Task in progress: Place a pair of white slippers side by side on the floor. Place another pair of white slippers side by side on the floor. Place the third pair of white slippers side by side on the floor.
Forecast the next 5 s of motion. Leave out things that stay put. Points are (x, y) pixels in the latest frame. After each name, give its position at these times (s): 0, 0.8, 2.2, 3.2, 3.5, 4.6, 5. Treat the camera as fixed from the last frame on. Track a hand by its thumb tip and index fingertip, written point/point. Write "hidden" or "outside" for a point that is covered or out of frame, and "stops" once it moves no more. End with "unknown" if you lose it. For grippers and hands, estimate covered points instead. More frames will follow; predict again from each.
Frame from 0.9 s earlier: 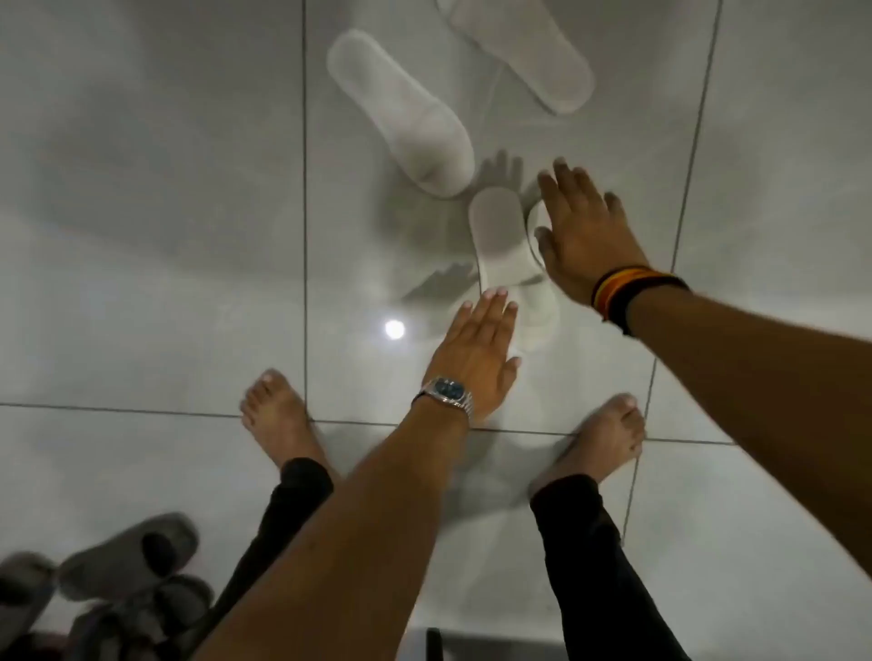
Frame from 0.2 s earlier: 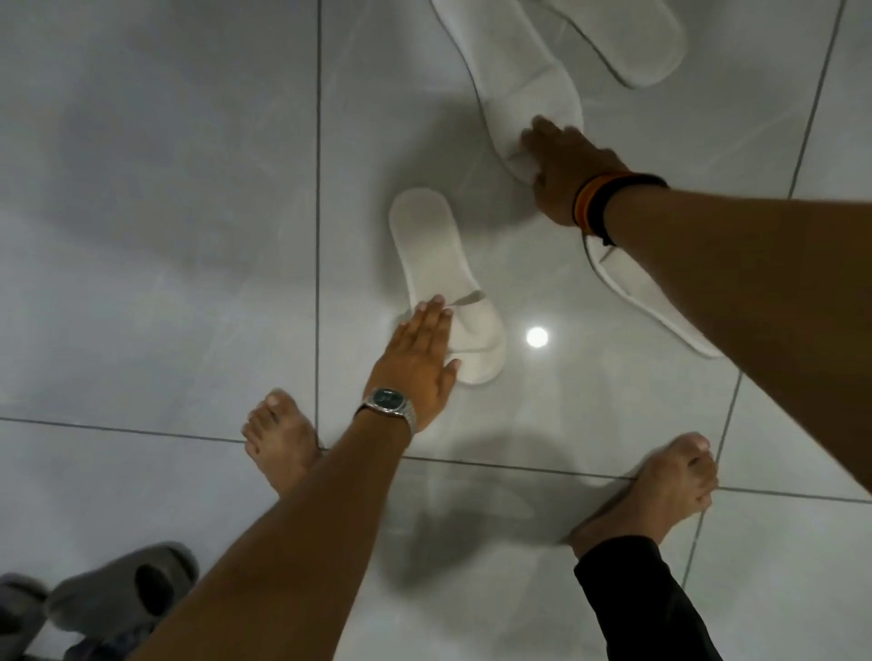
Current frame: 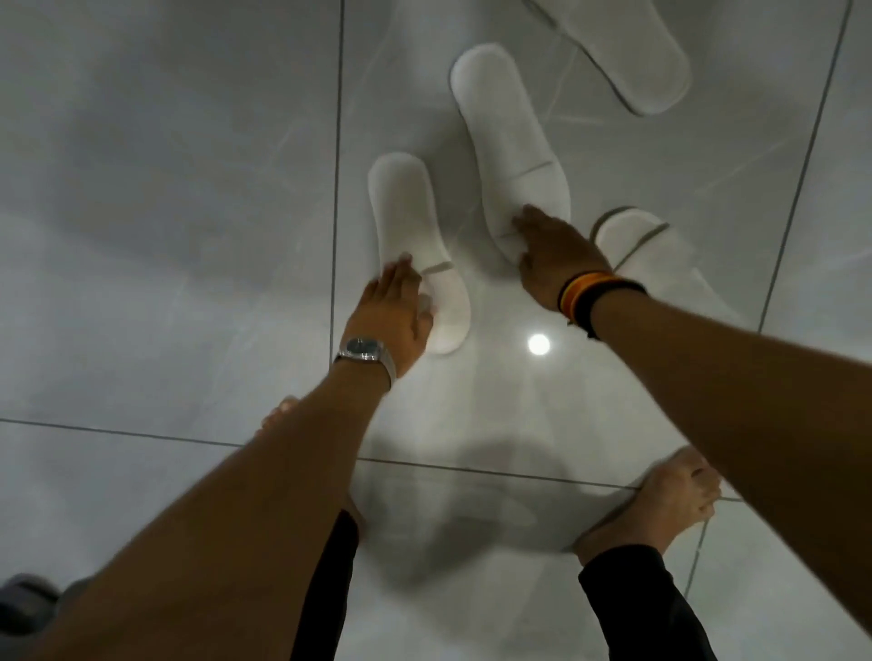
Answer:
white slipper: (416, 252) (368, 177) (372, 183) (372, 183) (372, 183) (372, 183) (361, 178)
white slipper: (510, 150) (440, 159) stops
white slipper: (664, 273) (664, 273) (660, 215) (647, 160) (622, 179) (694, 165) (681, 187)
white slipper: (620, 41) (620, 41) (727, 128) (708, 230) (737, 238) (807, 177) (764, 186)
left hand: (427, 305)/(415, 271) (386, 233)/(369, 203) (602, 251)/(600, 205) (628, 261)/(638, 221) (601, 265)/(613, 211) (640, 230)/(663, 170) (396, 248)/(381, 200)
right hand: (521, 263)/(515, 225) (429, 274)/(437, 227) (717, 276)/(715, 225) (698, 244)/(744, 207) (619, 333)/(661, 296) (689, 259)/(732, 222) (448, 244)/(458, 196)

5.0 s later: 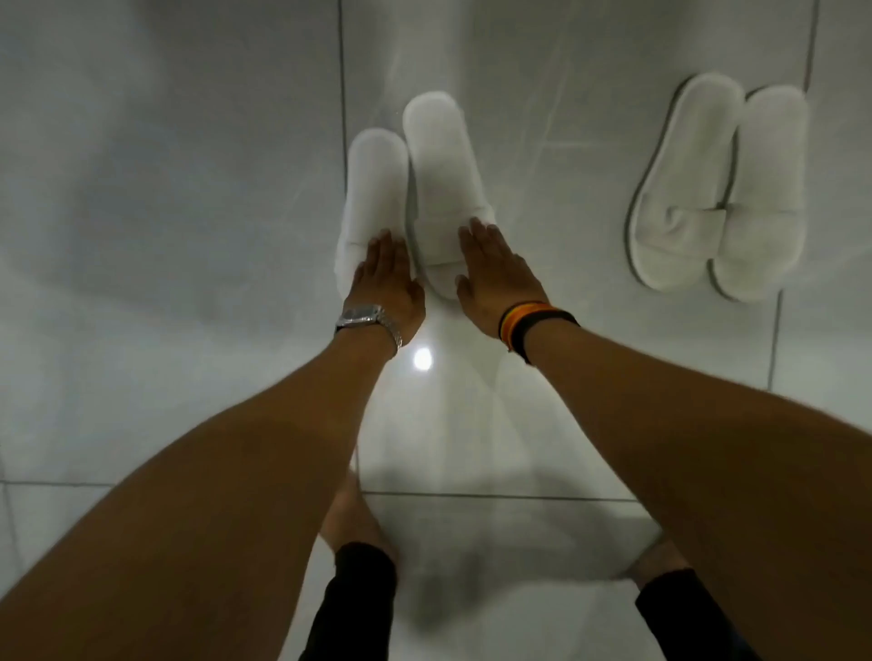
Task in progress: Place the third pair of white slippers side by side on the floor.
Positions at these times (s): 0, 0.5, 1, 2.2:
white slipper: (373, 221) (250, 203) (227, 208) hidden
white slipper: (448, 194) (314, 216) (281, 219) (454, 264)
white slipper: (685, 183) (685, 183) (685, 183) (810, 182)
white slipper: (763, 194) hidden hidden outside
left hand: (412, 283)/(393, 239) (283, 267)/(265, 228) (259, 266)/(236, 222) (837, 310)/(820, 263)
right hand: (462, 275)/(467, 228) (310, 309)/(325, 267) (312, 308)/(312, 263) outside

